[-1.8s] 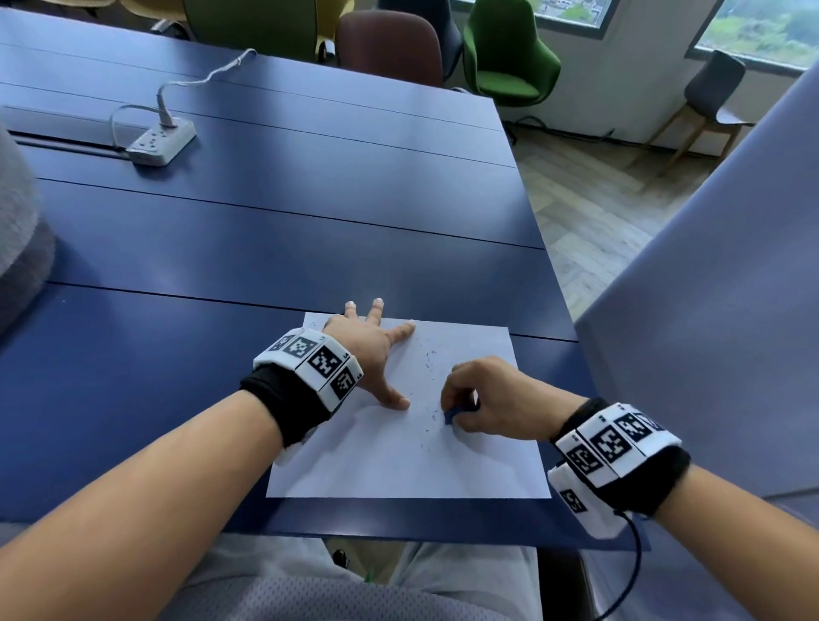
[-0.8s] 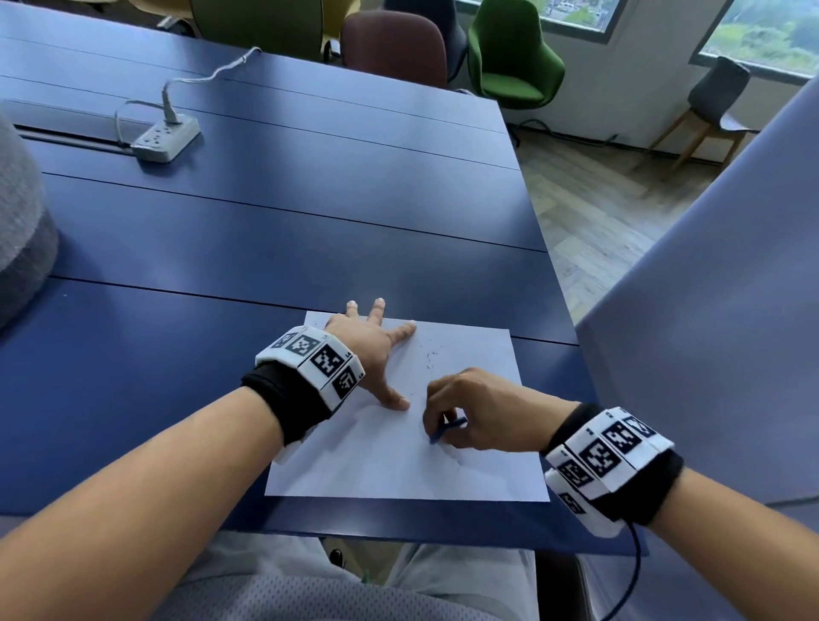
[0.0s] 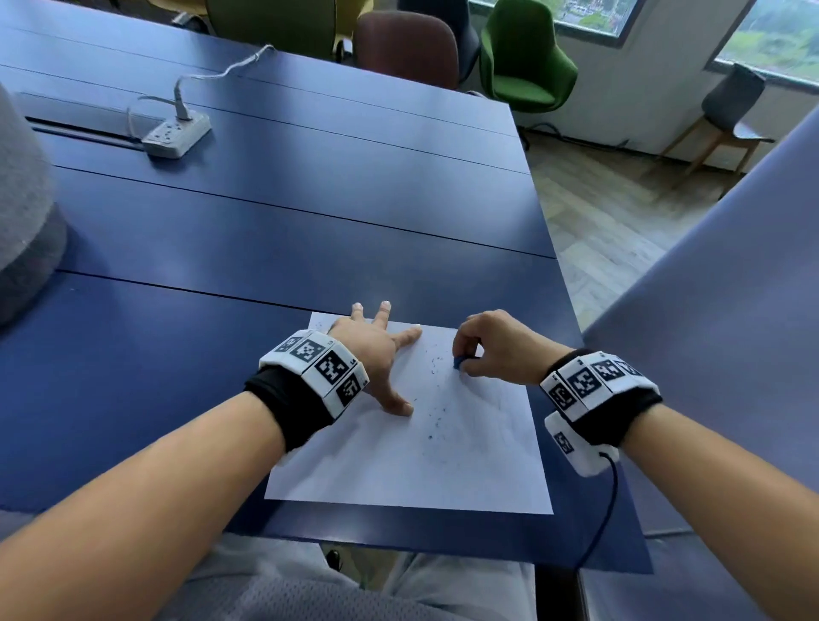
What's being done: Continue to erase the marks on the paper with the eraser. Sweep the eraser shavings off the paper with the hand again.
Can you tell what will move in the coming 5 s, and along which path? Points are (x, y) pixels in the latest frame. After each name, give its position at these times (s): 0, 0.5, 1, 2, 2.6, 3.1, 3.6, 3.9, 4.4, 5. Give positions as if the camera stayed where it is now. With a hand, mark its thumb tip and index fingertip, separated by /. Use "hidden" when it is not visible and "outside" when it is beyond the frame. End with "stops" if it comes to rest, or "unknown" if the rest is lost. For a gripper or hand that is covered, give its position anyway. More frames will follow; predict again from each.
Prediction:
small blue eraser: (459, 362) (464, 378) (463, 368) (462, 427) (464, 445) (498, 414) (511, 456) stops
left hand: (409, 417)/(418, 324) (411, 416)/(419, 322) (410, 416)/(419, 323) (408, 418)/(420, 325) (409, 416)/(419, 324) (407, 418)/(419, 325) (387, 391)/(389, 317) (495, 527)/(487, 432) (453, 481)/(408, 419) (440, 416)/(385, 345)
right hand: (467, 368)/(460, 366) (471, 384)/(462, 381) (469, 374)/(463, 371) (468, 428)/(455, 428) (472, 444)/(459, 445) (492, 417)/(489, 413) (502, 460)/(505, 461) stops

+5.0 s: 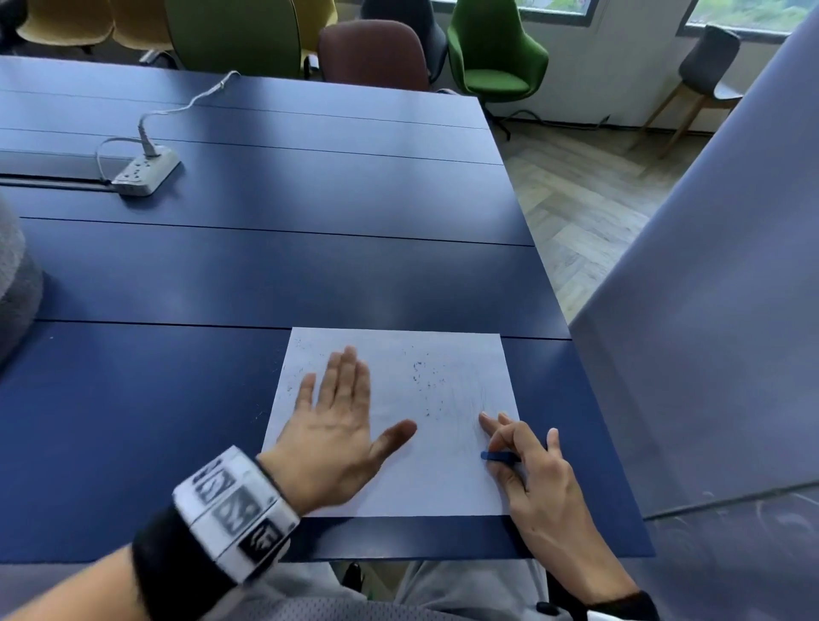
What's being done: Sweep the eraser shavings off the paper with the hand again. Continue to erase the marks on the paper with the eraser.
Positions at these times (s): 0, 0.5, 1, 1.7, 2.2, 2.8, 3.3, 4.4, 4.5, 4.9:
small blue eraser: (498, 457) (494, 458) (494, 458) (493, 458) (491, 392) (457, 364) (457, 359) (454, 370) (457, 393) (454, 412)
left hand: (410, 422)/(361, 355) (478, 434)/(477, 375) (484, 472)/(469, 402) (406, 381)/(385, 322) (433, 437)/(436, 344) (432, 450)/(436, 342) stops
right hand: (489, 459)/(491, 460) (488, 466)/(489, 460) (484, 466)/(489, 463) (484, 466)/(486, 463) (487, 401)/(488, 395) (455, 366)/(461, 368) (454, 361)/(463, 366) (460, 378)/(458, 377) (464, 402)/(460, 400) (462, 417)/(455, 414)

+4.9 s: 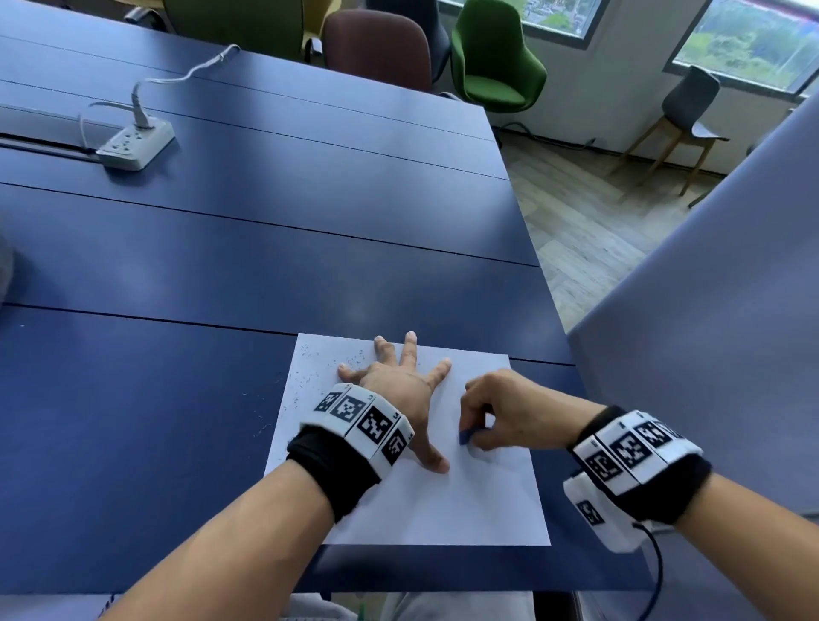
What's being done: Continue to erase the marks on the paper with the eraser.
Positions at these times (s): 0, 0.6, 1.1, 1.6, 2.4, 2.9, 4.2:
small blue eraser: (467, 437) (478, 471) (468, 499) (466, 496) (473, 428) (465, 422) (474, 404)
right hand: (475, 442)/(468, 439) (485, 478)/(478, 477) (473, 502)/(466, 500) (472, 503)/(466, 502) (482, 439)/(477, 434) (471, 431)/(468, 427) (482, 412)/(476, 409)

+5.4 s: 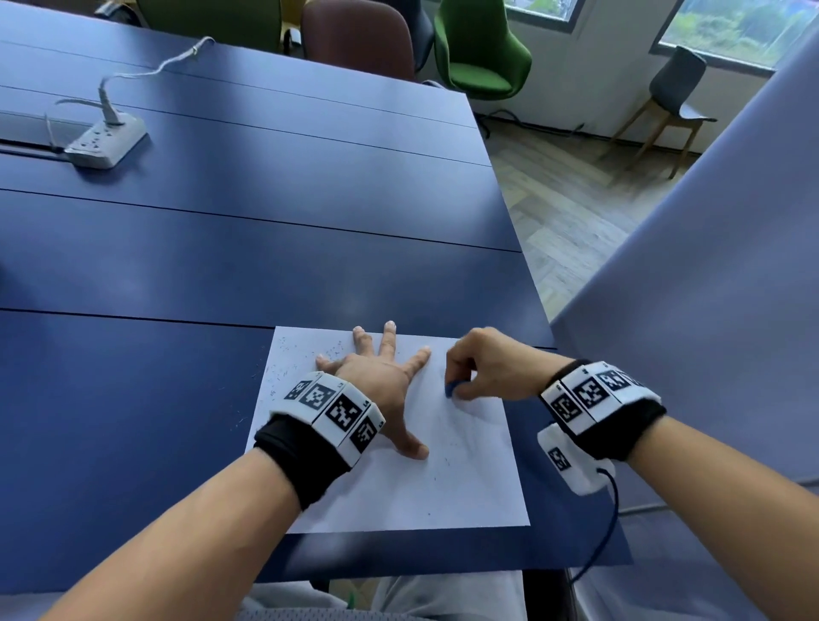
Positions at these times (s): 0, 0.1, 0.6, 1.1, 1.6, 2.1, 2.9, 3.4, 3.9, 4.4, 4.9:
small blue eraser: (452, 388) (448, 360) (433, 368) (426, 371) (462, 353) (464, 376) (455, 385) (455, 365) (462, 389) (470, 375) (453, 391)
left hand: (425, 459)/(426, 345) (425, 460)/(426, 346) (424, 461)/(422, 344) (425, 461)/(417, 343) (424, 460)/(415, 340) (423, 452)/(419, 353) (422, 456)/(437, 350) (422, 457)/(435, 351) (423, 458)/(443, 357) stops
right hand: (459, 393)/(455, 390) (457, 368)/(450, 365) (437, 371)/(438, 367) (431, 377)/(429, 374) (467, 360)/(466, 357) (469, 380)/(462, 381) (454, 391)/(448, 391) (462, 369)/(455, 368) (470, 393)/(463, 393) (476, 383)/(473, 382) (460, 397)/(456, 396)

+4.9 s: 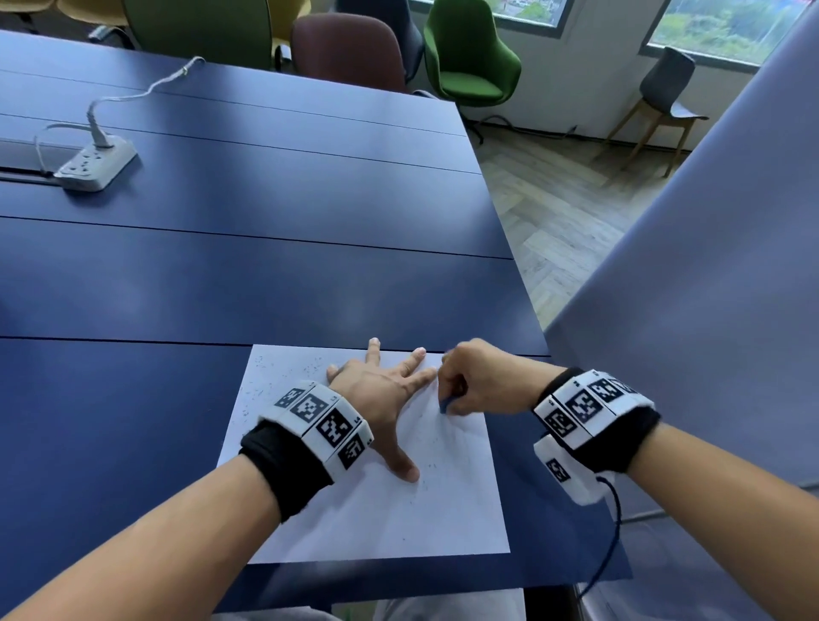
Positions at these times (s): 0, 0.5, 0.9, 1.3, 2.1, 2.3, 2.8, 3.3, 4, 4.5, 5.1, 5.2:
small blue eraser: (445, 405) (446, 426) (449, 445) (454, 419) (463, 417) (461, 412) (470, 443) (464, 396) (455, 457) (451, 443) (460, 453) (452, 492)
right hand: (452, 411)/(448, 409) (454, 433)/(453, 431) (459, 453)/(458, 451) (465, 425)/(463, 425) (471, 425)/(468, 425) (473, 420)/(467, 418) (481, 453)/(481, 448) (471, 403)/(465, 403) (463, 466)/(460, 465) (457, 451)/(458, 452) (465, 464)/(464, 464) (460, 502)/(457, 501)

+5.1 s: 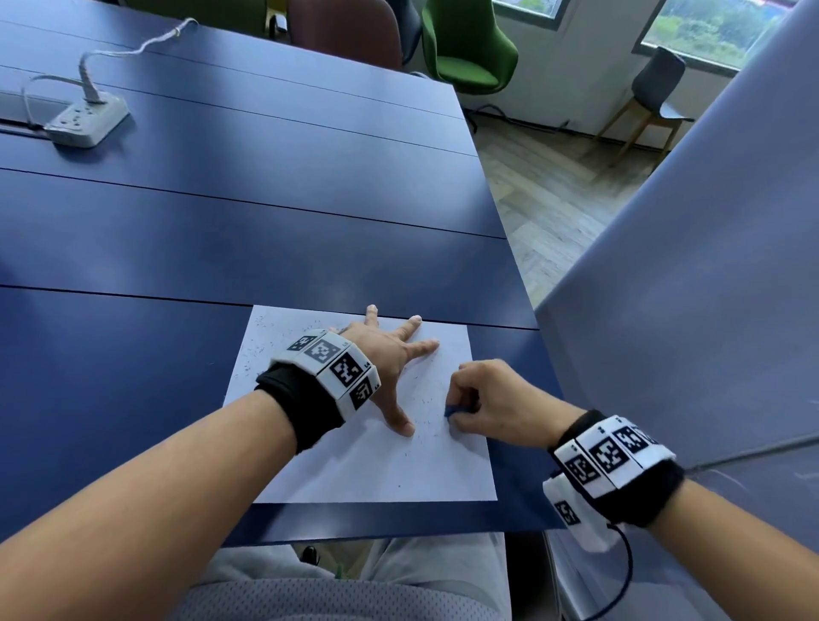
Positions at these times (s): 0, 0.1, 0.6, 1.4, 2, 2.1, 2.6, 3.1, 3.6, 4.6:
small blue eraser: (453, 410) (445, 444) (454, 415) (464, 432) (454, 424) (452, 436) (444, 388) (455, 390) (456, 397) (464, 299)
left hand: (411, 439)/(436, 341) (410, 441)/(435, 341) (411, 441)/(437, 341) (409, 440)/(436, 340) (410, 440)/(436, 341) (408, 441)/(437, 342) (410, 438)/(424, 331) (409, 439)/(424, 331) (409, 438)/(423, 329) (403, 435)/(392, 318)
right hand: (457, 420)/(457, 419) (452, 453)/(450, 452) (463, 425)/(459, 422) (474, 439)/(469, 436) (462, 432)/(457, 428) (461, 444)/(454, 437) (453, 396)/(450, 392) (465, 402)/(462, 399) (467, 405)/(456, 403) (467, 301)/(466, 303)

